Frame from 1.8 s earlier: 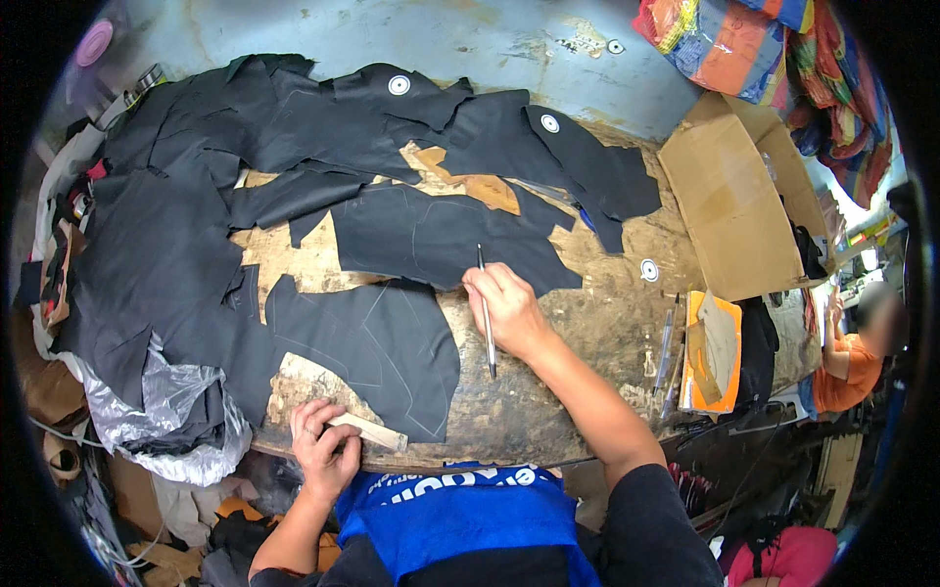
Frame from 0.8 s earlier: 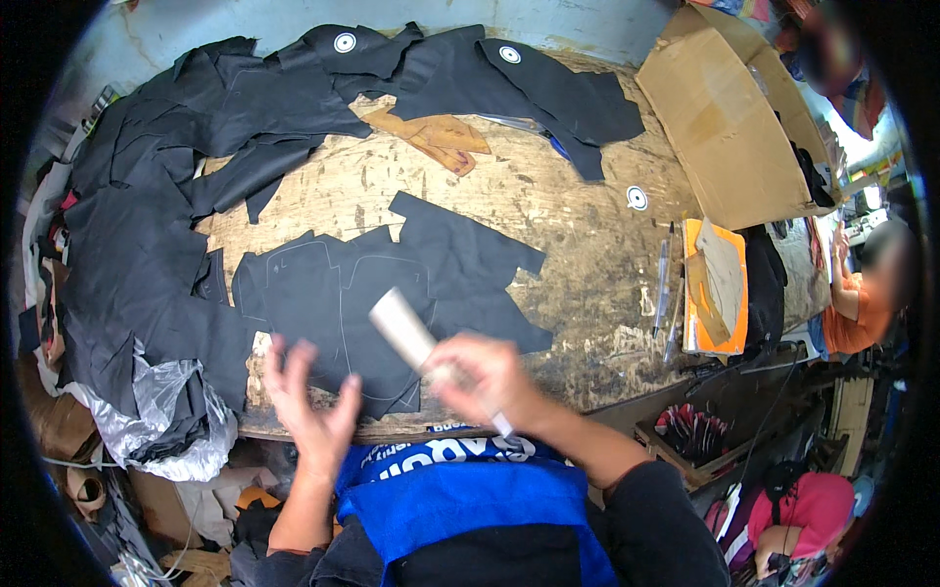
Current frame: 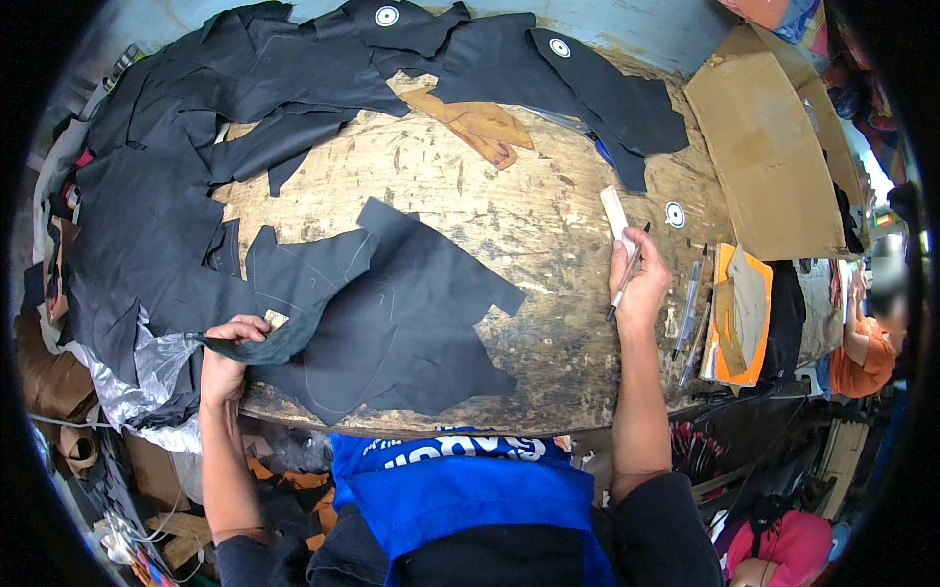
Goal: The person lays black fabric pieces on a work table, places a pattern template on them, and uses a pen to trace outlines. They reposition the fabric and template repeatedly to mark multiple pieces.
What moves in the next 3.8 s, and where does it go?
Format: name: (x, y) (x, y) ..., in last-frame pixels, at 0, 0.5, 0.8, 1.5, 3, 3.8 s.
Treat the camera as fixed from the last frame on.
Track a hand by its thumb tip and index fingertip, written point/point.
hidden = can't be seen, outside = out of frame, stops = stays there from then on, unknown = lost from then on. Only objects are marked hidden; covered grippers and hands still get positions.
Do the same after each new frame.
marking pen: (629, 273) (636, 266) (636, 266) (491, 197) (578, 107) (648, 42)
black fabric piece with rounded outlines: (385, 316) (389, 305) (396, 293) (389, 278) (371, 289) (373, 293)
pale strip template: (617, 220) (628, 224) (626, 225) (632, 239) stops
black fabric piece with round white sticker: (609, 100) (609, 100) (609, 100) (609, 100) (628, 86) (636, 35)
left hand: (269, 348)/(263, 338) (267, 313)/(261, 305) (286, 255)/(289, 244) (273, 231)/(266, 209) (265, 226)/(262, 215) (273, 234)/(263, 222)
right hand: (621, 243)/(628, 233) (627, 244)/(642, 232) (628, 246)/(642, 234) (478, 180)/(486, 160) (564, 108)/(569, 71) (645, 22)/(642, 26)

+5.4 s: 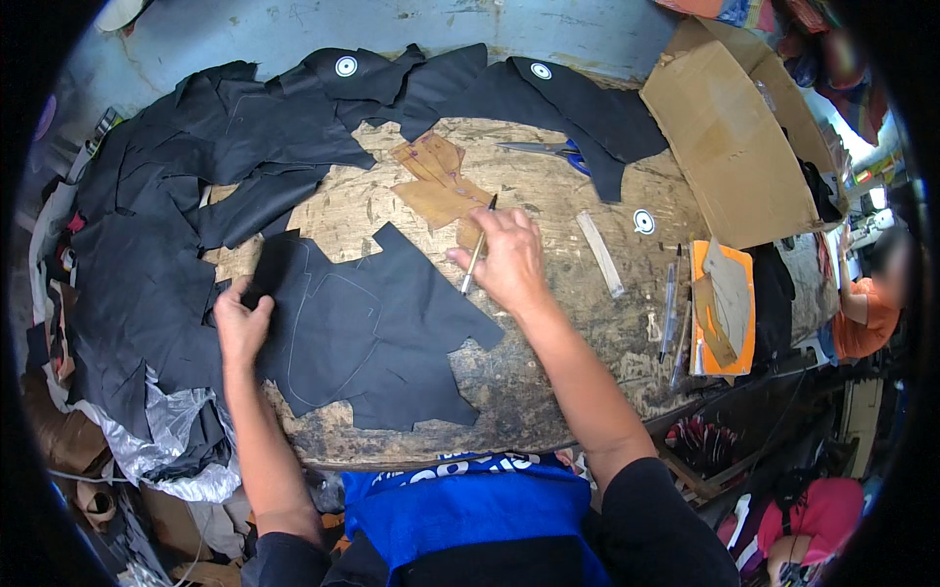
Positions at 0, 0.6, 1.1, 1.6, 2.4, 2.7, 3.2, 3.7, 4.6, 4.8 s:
marking pen: (479, 245) (530, 220) (465, 169) (517, 277) (481, 402) (503, 360) (463, 382) (433, 339) (482, 374) (461, 424)
black fabric piece with rounded outlines: (367, 330) (367, 337) (369, 325) (355, 323) (345, 329) stops
long tan template: (445, 208) (525, 137) (528, 189) stops
small curved tan and white template: hidden hidden hidden (468, 236) (422, 369) stops
left hand: (263, 298)/(261, 280) (243, 295)/(245, 305) (260, 267)/(246, 266) (240, 257)/(211, 233) (437, 395)/(413, 352) (441, 394)/(412, 354) (447, 416)/(411, 359) (434, 395)/(419, 365) stops
right hand: (460, 250)/(476, 217) (528, 184)/(534, 176) (454, 164)/(459, 143) (466, 261)/(487, 232) (454, 378)/(445, 367) (459, 374)/(444, 365) (432, 397)/(435, 393) (402, 358)/(405, 358) (444, 369)/(447, 367) (445, 408)/(444, 404)

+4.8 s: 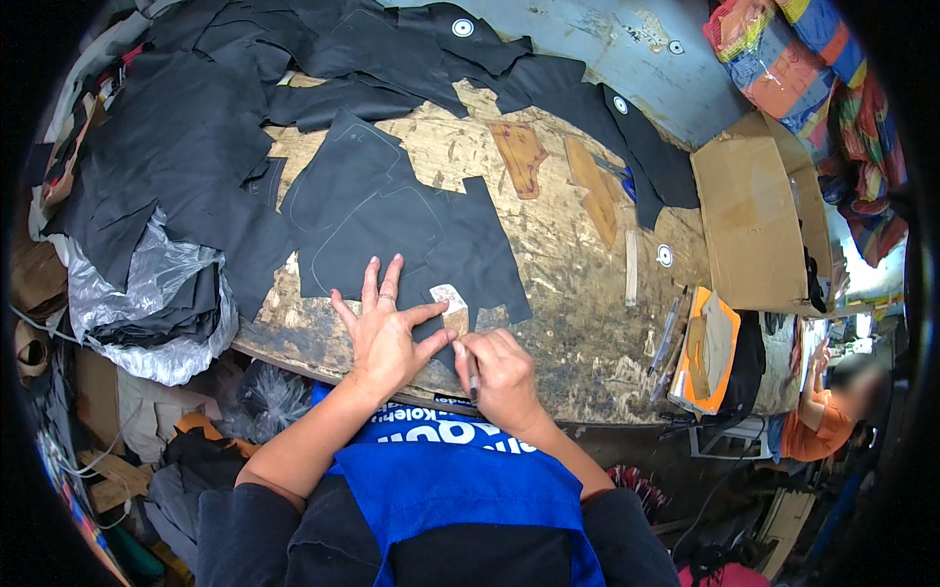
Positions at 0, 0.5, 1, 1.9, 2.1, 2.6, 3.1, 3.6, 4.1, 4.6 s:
marking pen: (472, 370) (527, 323) (511, 328) (485, 289) (515, 285) (572, 301) (544, 283) (526, 269) (513, 230) (522, 237)
small curved tan and white template: (451, 310) (440, 317) (414, 335) (447, 319) (450, 315) (484, 268) stops
left hand: (447, 340)/(440, 310) (431, 345)/(425, 313) (407, 361)/(412, 321) (448, 342)/(447, 310) (448, 343)/(447, 311) (481, 292)/(476, 258) (483, 302)/(473, 258) (485, 302)/(480, 255) (483, 298)/(478, 269) (482, 298)/(477, 268)
right hand: (460, 351)/(463, 345) (484, 314)/(481, 308) (469, 318)/(473, 315) (446, 289)/(448, 283) (476, 282)/(478, 282) (539, 278)/(539, 273) (506, 277)/(505, 276) (493, 275)/(494, 276) (480, 241)/(482, 243) (492, 238)/(495, 242)

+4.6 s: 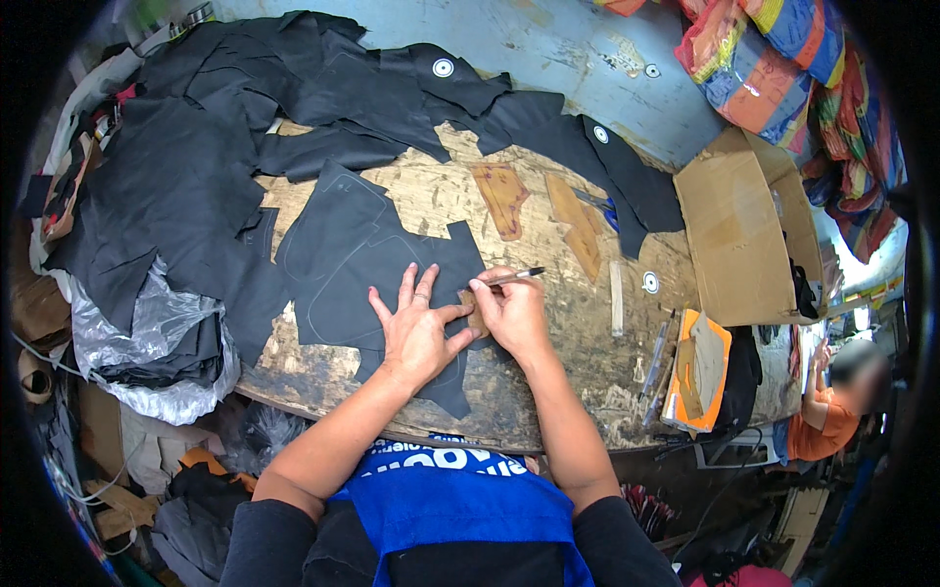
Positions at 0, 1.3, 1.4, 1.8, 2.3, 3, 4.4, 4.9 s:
marking pen: (507, 277) (516, 344) (518, 344) (521, 340) (522, 312) (507, 280) (536, 301) hidden
small curved tan and white template: (473, 311) (475, 308) (475, 308) (475, 310) (476, 312) hidden (426, 331) (384, 345)
right hand: (477, 280)/(481, 283) (483, 334)/(489, 333) (484, 336)/(489, 334) (486, 338)/(489, 335) (494, 317)/(499, 318) (472, 285)/(474, 288) (500, 296)/(500, 302) (512, 285)/(513, 275)

